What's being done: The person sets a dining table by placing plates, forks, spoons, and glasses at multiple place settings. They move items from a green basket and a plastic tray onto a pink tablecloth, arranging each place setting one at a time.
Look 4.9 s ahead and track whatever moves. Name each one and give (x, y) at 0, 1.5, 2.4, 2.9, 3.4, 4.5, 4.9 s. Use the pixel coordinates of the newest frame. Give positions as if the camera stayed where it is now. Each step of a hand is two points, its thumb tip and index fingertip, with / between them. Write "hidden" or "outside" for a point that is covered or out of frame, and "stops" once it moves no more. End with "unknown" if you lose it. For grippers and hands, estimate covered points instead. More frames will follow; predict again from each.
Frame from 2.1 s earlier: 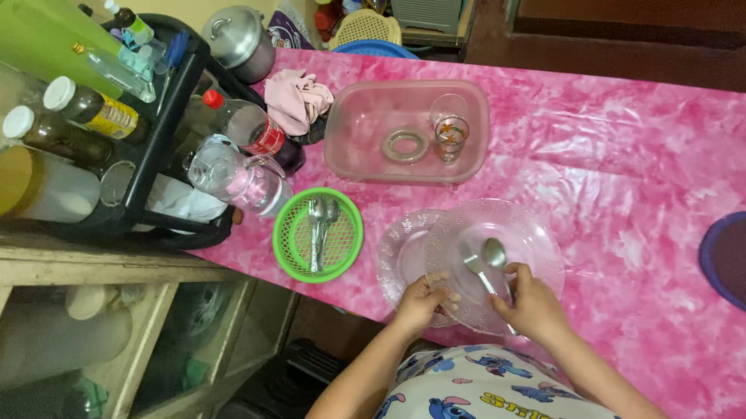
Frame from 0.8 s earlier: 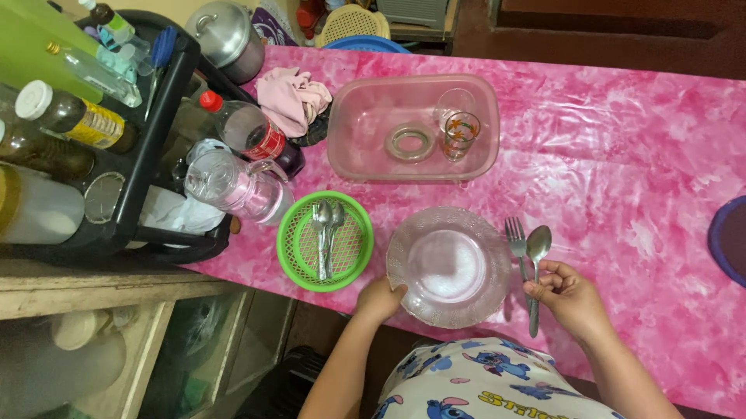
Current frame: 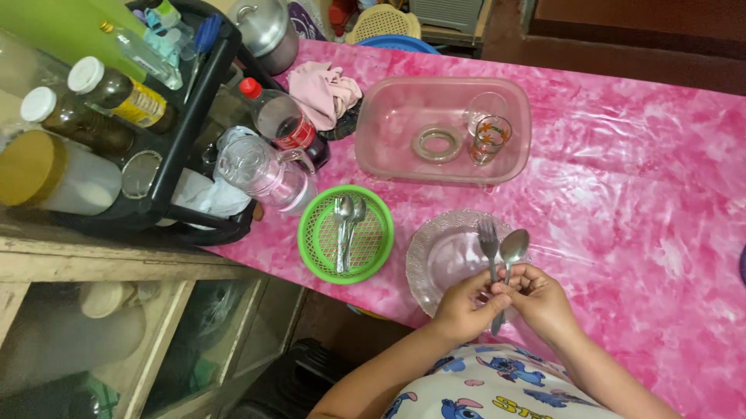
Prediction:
clear glass plate: hidden outside outside outside outside (612, 290) (534, 290)
metal fork and spoon pair: (500, 268) (349, 223) hidden hidden hidden hidden hidden
metal fork and spoon pair: hidden outside outside outside outside (610, 283) (539, 284)
left hand: (507, 298)/(509, 274) (357, 246)/(349, 236) (640, 316)/(647, 303) unknown
right hand: (497, 290)/(497, 275) (533, 293)/(536, 274) outside outside outside (661, 341)/(661, 328) (587, 330)/(587, 319)

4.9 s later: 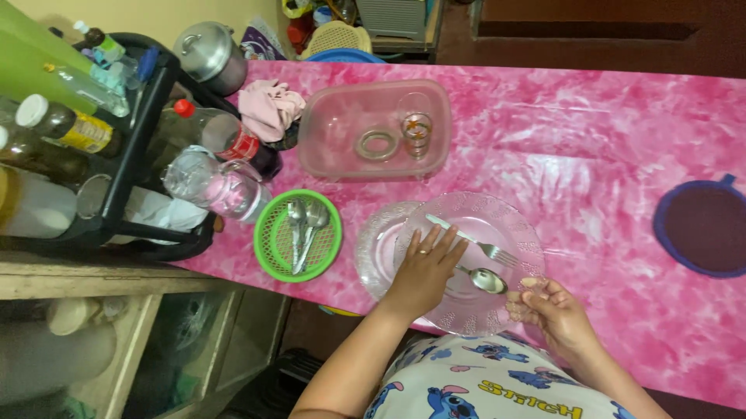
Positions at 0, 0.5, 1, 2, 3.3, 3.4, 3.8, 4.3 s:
clear glass plate: (470, 263) (427, 267) (423, 257) (416, 254) (423, 241) stops
metal fork and spoon pair: (473, 257) (437, 266) (327, 221) (308, 227) hidden hidden hidden hidden
left hand: (446, 267)/(465, 243) (410, 261)/(427, 252) (326, 236)/(331, 227) (303, 255)/(290, 234) (454, 262)/(450, 239) (478, 269)/(475, 249) unknown
right hand: (524, 296)/(524, 286) (487, 300)/(486, 288) (477, 287)/(477, 277) (463, 281)/(463, 271) (640, 283)/(644, 264) (718, 286)/(732, 276) outside outside

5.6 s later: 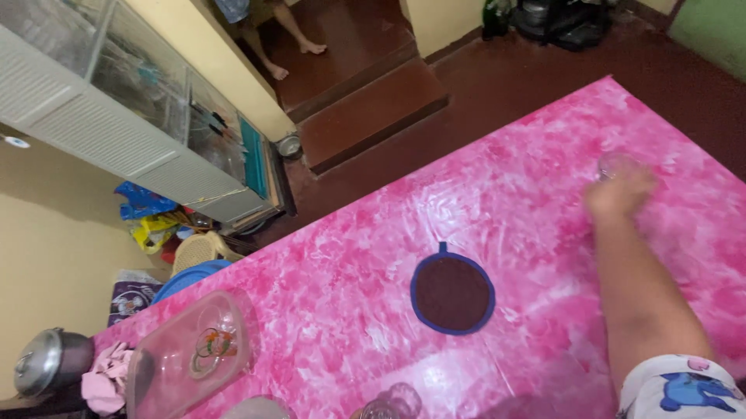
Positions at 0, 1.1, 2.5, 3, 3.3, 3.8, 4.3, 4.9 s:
clear drinking glass: hidden outside (157, 363) stops
clear drinking glass: (615, 172) (498, 237) outside outside outside outside outside (164, 386)
right hand: (586, 186)/(624, 160) (492, 271)/(484, 235) outside/(375, 402) outside/(373, 401) outside/(316, 398) outside outside/(345, 377) outside/(377, 387)

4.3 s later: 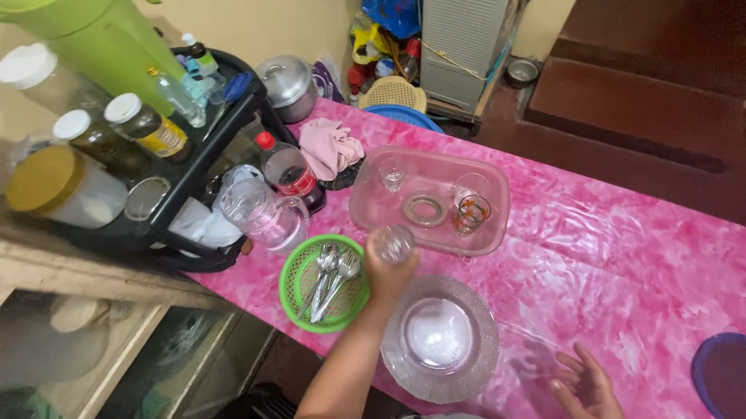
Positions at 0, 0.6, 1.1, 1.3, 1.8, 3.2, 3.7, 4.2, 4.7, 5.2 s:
clear glass plate: (438, 338) (438, 338) (438, 338) (438, 338) (435, 334) (540, 378) (586, 417) (601, 415) stops
clear drinking glass: (393, 246) (382, 196) (383, 196) (380, 202) stops
left hand: (416, 251)/(380, 230) (402, 199)/(371, 190) (401, 216)/(373, 181) (413, 258)/(402, 240) (396, 353)/(377, 319) (467, 375)/(468, 355) (521, 404)/(515, 380) (490, 380)/(493, 358) (390, 329)/(376, 312) (392, 327)/(388, 327)
right hand: (553, 386)/(577, 343) (570, 410)/(601, 378) (560, 400)/(587, 367) (543, 392)/(558, 360) (486, 366)/(496, 345) (601, 402)/(608, 401) outside (600, 395)/(617, 379) (479, 365)/(488, 341) (483, 352)/(481, 340)

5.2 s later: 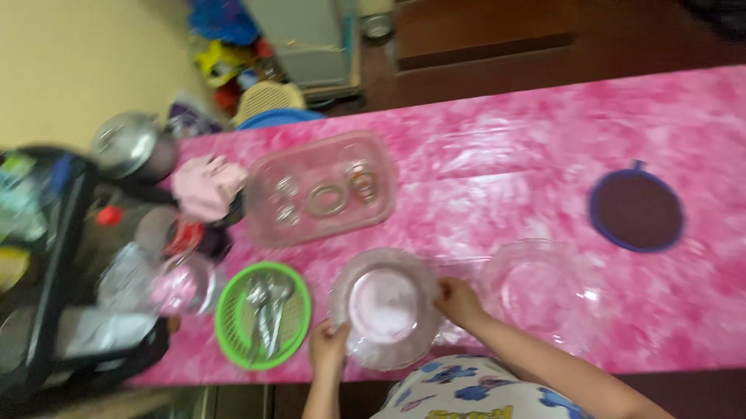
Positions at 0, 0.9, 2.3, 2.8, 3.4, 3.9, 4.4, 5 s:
clear glass plate: (386, 307) (588, 285) (735, 289) hidden hidden hidden outside outside
clear glass plate: (540, 297) (549, 304) (529, 310) (543, 306) stops
glass plate with patterned rim: hidden (387, 312) (387, 312) (387, 312) (384, 310) (383, 311) (449, 289) (601, 261)
left hand: (349, 323)/(346, 324) (488, 319)/(474, 299) (499, 335)/(471, 319) (363, 333)/(332, 327) (349, 330)/(339, 325) (344, 333)/(344, 324) (350, 331)/(342, 325) (327, 327)/(325, 328)
right hand: (437, 299)/(431, 290) (665, 284)/(661, 290) (744, 339)/outside (542, 271)/(534, 262) (428, 309)/(433, 290) (424, 301)/(433, 287) (502, 282)/(502, 275) (638, 294)/(653, 292)

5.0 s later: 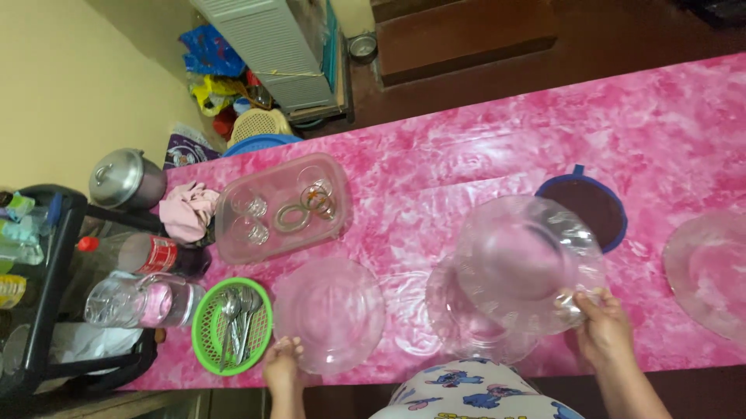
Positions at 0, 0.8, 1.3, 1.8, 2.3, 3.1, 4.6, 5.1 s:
glass plate with patterned rim: (529, 263) (675, 283) (715, 284) (704, 175) (682, 150) hidden hidden (553, 168)
clear glass plate: (328, 314) (441, 194) (454, 180) stops
metal fork and spoon pair: hidden hidden hidden hidden hidden hidden (229, 311) (369, 314)
left hand: (288, 335)/(286, 336) (416, 220)/(411, 219) (438, 214)/(433, 210) (383, 285)/(371, 281) (362, 356)/(352, 352) (421, 327)/(416, 317) (232, 327)/(232, 325) (361, 331)/(366, 331)
right hand: (575, 294)/(589, 291) (702, 327)/(708, 327) (739, 334)/outside (720, 221)/(730, 219) (691, 192)/(688, 183) (549, 272)/(540, 257) (442, 310)/(440, 293) (369, 334)/(365, 328)

